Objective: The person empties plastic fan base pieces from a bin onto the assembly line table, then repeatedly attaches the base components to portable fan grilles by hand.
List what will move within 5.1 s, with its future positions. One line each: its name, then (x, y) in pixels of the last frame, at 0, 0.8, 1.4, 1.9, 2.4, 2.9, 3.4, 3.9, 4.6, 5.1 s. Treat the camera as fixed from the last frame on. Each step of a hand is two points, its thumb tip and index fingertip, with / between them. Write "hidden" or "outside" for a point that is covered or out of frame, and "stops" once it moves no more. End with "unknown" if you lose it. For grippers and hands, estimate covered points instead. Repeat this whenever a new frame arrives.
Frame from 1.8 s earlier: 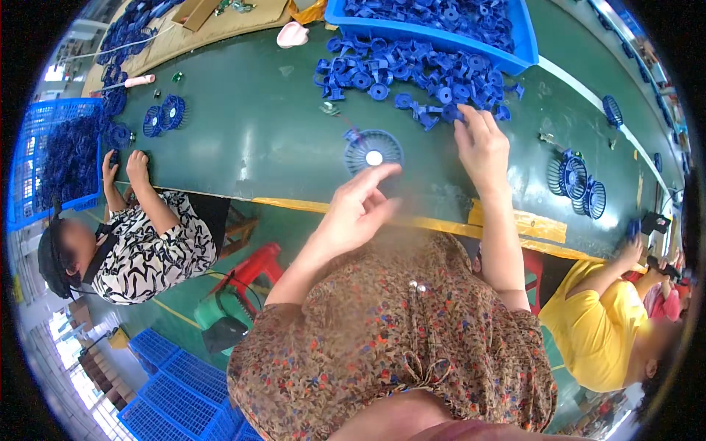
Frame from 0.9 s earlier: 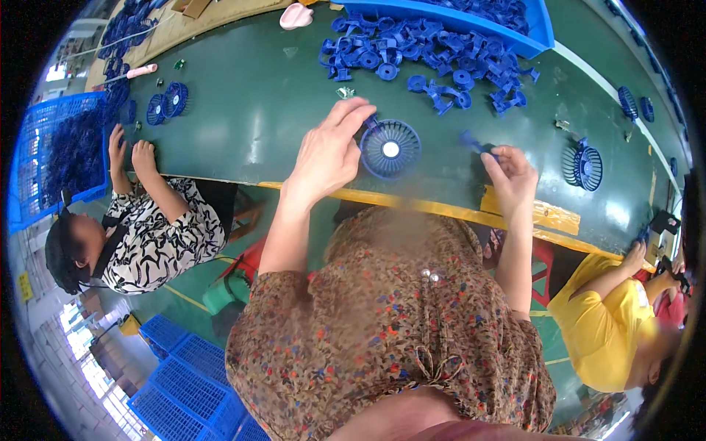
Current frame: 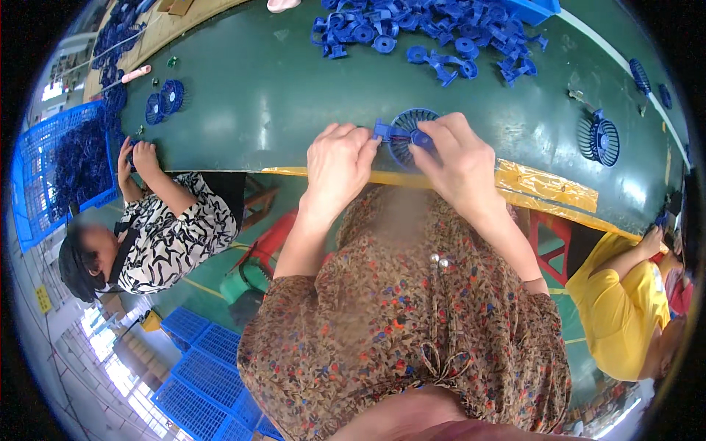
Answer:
blue round fan grille: (417, 137) (420, 140) (418, 138) (412, 136) (559, 143) (601, 164) stops
blue round fan grille: (171, 96) (171, 96) (171, 96) (171, 96) (171, 96) (258, 103) (373, 122) (385, 105) (438, 127) (435, 131)
blue plastic fan base piece: hidden hidden hidden hidden hidden (452, 82) (488, 122) (521, 130) (420, 120) (417, 132)
left hand: (374, 140)/(368, 138) (379, 140)/(378, 138) (381, 131)/(378, 133) (398, 122)/(378, 103) (234, 80)/(214, 72) (302, 103)/(272, 88) (331, 139)/(349, 97) (347, 116)/(337, 98) (395, 132)/(390, 130) (388, 133)/(389, 130)
right hand: (419, 148)/(426, 128) (426, 144)/(433, 127) (421, 149)/(427, 139) (418, 144)/(423, 132) (547, 159)/(562, 145) (446, 93)/(452, 80) (490, 126)/(498, 103) (525, 131)/(534, 120) (434, 130)/(441, 115) (432, 140)/(438, 128)

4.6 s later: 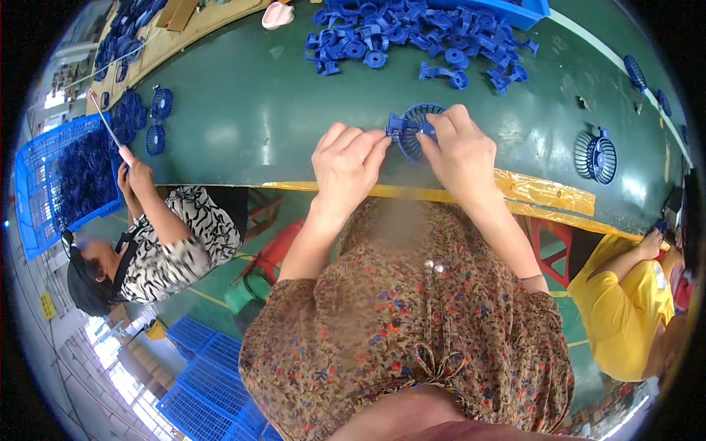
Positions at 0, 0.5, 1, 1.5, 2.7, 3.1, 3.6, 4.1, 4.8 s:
blue round fan grille: (425, 132) (423, 136) (419, 131) (561, 132) (617, 155) (617, 155) (617, 155) (617, 155) hidden
blue round fan grille: (161, 104) (161, 104) (161, 104) (161, 104) (308, 99) (432, 126) (436, 127) (452, 137) (449, 132)
blue round fan grille: (156, 139) (156, 139) (156, 139) (156, 139) (269, 146) stops
blue plastic fan base piece: hidden hidden hidden hidden (487, 95) (535, 124) (530, 127) (449, 144) (441, 136)
left hand: (384, 140)/(380, 138) (379, 142)/(380, 138) (403, 123)/(379, 99) (199, 95)/(184, 93) (338, 130)/(324, 109) (385, 148)/(408, 108) (384, 129)/(376, 115) (395, 135)/(394, 132) (411, 124)/(384, 97)
right hand: (425, 136)/(432, 120) (424, 146)/(429, 134) (421, 138)/(426, 123) (552, 152)/(567, 133) (480, 101)/(485, 85) (522, 122)/(532, 108) (515, 126)/(529, 111) (443, 143)/(447, 123) (436, 138)/(439, 122)

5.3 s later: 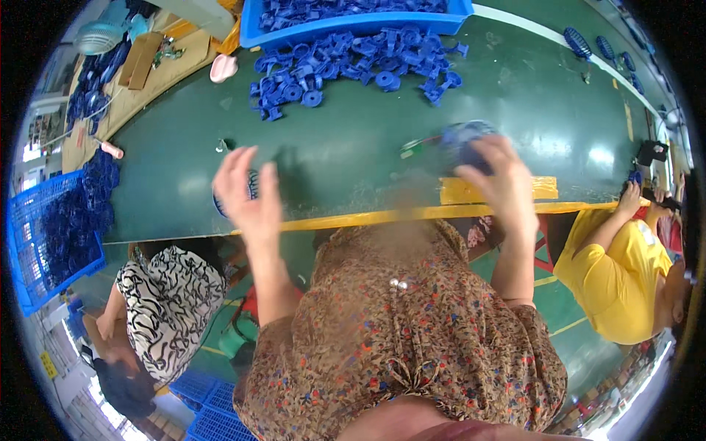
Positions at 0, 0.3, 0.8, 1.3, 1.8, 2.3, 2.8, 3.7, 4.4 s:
blue round fan grille: (472, 147) (586, 135) stops
blue round fan grille: (236, 194) (234, 192) (347, 148) (347, 143) (370, 147) (382, 155) (383, 153) (588, 156) (588, 156)
blue plastic fan base piece: (463, 139) (582, 124) (582, 124) (582, 124) (582, 124) (582, 124) (582, 124) hidden hidden
blue plastic fan base piece: hidden hidden (452, 106) (464, 118) (473, 121) (368, 156) (369, 153) hidden (588, 150)
blue plastic fan base piece: hidden hidden (438, 86) (438, 86) (438, 86) (438, 86) (438, 86) (438, 86) (472, 88)
left hand: (267, 166)/(253, 149) (231, 189)/(223, 183) (337, 185)/(334, 162) (312, 165)/(300, 142) (325, 162)/(323, 158) (337, 163)/(336, 156) (360, 150)/(335, 137) (323, 123)/(292, 102) (364, 85)/(321, 67)
right hand: (463, 168)/(476, 144) (496, 114)/(503, 94) (459, 104)/(459, 88) (461, 128)/(463, 113) (469, 130)/(476, 113) (382, 165)/(382, 143) (383, 160)/(390, 155) (522, 121)/(532, 107) (470, 91)/(468, 77)

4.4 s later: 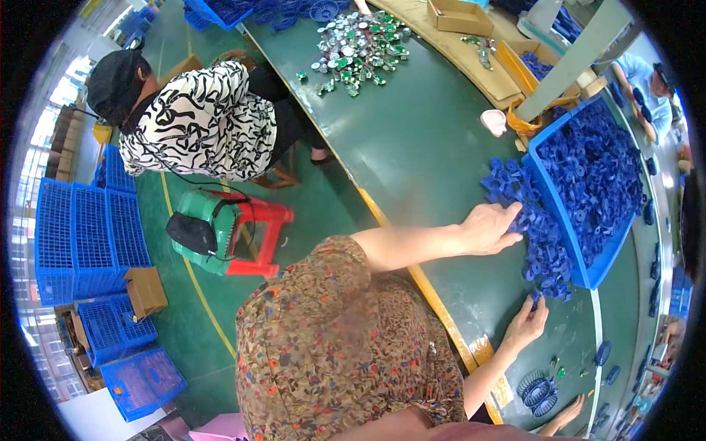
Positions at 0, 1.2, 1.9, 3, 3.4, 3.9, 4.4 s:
blue plastic fan base piece: (536, 300) (545, 308) (570, 299) (567, 292) stops
left hand: (514, 239)/(516, 205) (467, 361)/(502, 368) (461, 360)/(498, 379) (467, 363)/(497, 384) unknown
right hand: (531, 300)/(539, 294) (543, 303)/(544, 302) (568, 289)/(566, 287) stops

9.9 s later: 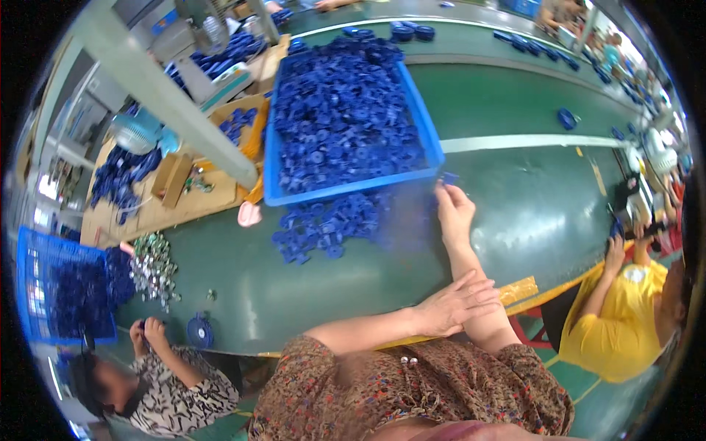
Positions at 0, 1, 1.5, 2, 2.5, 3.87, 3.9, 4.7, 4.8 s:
blue round fan grille: (200, 332) (200, 332) (200, 332) (200, 332) (200, 332) (287, 310) (299, 304) (374, 277) (375, 277)
blue plastic fan base piece: (448, 182) (445, 180) (463, 180) (446, 179) (466, 172) (477, 232) (475, 231) (458, 247) (431, 258)
left hand: (462, 325)/(499, 301) (461, 323)/(497, 303) (462, 321)/(493, 306) (455, 321)/(486, 305) (463, 322)/(494, 305) (270, 313)/(263, 309) (288, 309)/(278, 305) (349, 289)/(342, 278) (348, 287)/(344, 282)
right hand: (437, 186)/(435, 184) (432, 186)/(433, 180) (454, 182)/(456, 178) (442, 182)/(447, 179) (452, 180)/(451, 183) (476, 238)/(478, 227) (475, 239)/(478, 227) (460, 258)/(467, 243) (435, 266)/(441, 252)

